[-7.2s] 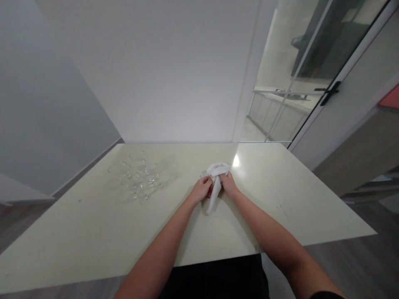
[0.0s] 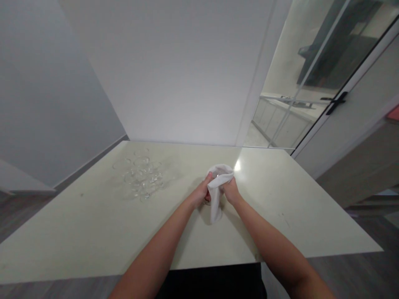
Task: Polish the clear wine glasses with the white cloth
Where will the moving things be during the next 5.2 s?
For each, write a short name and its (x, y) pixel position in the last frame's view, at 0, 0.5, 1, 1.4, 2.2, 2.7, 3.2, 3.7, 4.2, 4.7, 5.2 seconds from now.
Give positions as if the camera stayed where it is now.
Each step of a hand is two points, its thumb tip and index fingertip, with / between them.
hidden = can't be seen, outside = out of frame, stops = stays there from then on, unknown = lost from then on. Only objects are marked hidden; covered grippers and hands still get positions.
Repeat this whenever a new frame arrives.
white cloth: (216, 188) (220, 188) (217, 189) (218, 190) (223, 188) (220, 185) (219, 186) (214, 192) (213, 201) (220, 204) (222, 206)
clear wine glass: (211, 185) (213, 189) (212, 186) (214, 185) (216, 187) (210, 181) (209, 174) (215, 176) (211, 177) (213, 180) (214, 180)
left hand: (213, 175)/(216, 192) (218, 180)/(219, 192) (217, 178)/(219, 191) (217, 178)/(217, 191) (218, 180)/(217, 193) (213, 184)/(211, 180) (212, 176)/(212, 175) (214, 176)/(212, 171) (212, 176)/(212, 169) (209, 177)/(216, 170) (217, 181)/(218, 172)
right hand: (217, 180)/(217, 174) (221, 175)/(221, 174) (219, 177)/(220, 174) (219, 178)/(221, 173) (222, 177)/(221, 177) (222, 175)/(221, 171) (223, 173)/(223, 169) (216, 182)/(213, 180) (209, 188)/(206, 187) (211, 190)/(207, 195) (210, 192)/(207, 190)

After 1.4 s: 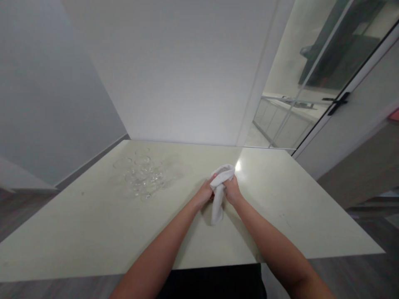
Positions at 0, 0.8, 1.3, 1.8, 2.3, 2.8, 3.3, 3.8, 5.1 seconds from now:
white cloth: (219, 189) (224, 187) (221, 184) (219, 186) (215, 192) (213, 200) (220, 203) (223, 206) (213, 196)
clear wine glass: (214, 184) (217, 187) (210, 181) (210, 174) (216, 175) (212, 177) (214, 180) (215, 180) (210, 181)
left hand: (217, 177)/(218, 191) (219, 179)/(218, 192) (214, 183)/(211, 180) (213, 176)/(213, 175) (214, 175)/(212, 170) (213, 175)/(212, 169) (210, 177)/(217, 170) (218, 181)/(219, 172) (204, 169)/(214, 176)
right hand: (220, 177)/(222, 173) (223, 177)/(222, 176) (223, 174)/(222, 170) (224, 172)/(223, 169) (217, 182)/(214, 179) (210, 188)/(206, 187) (211, 190)/(208, 194) (211, 191)/(208, 190) (214, 188)/(210, 180)

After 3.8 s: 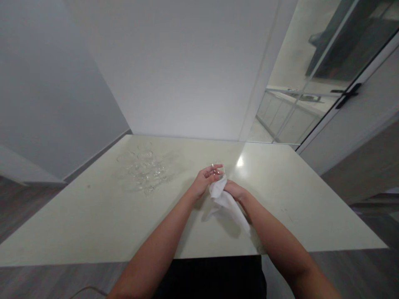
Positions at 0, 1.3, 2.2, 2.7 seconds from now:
white cloth: (224, 200) (215, 191) (223, 180) (230, 194)
clear wine glass: (216, 174) (212, 176) (202, 168) (219, 179)
left hand: (219, 175)/(221, 167) (206, 164)/(215, 171) (204, 163)/(196, 152) (222, 187)/(224, 173)
right hand: (213, 186)/(209, 184) (216, 182)/(212, 174) (228, 167)/(217, 167) (222, 179)/(221, 175)

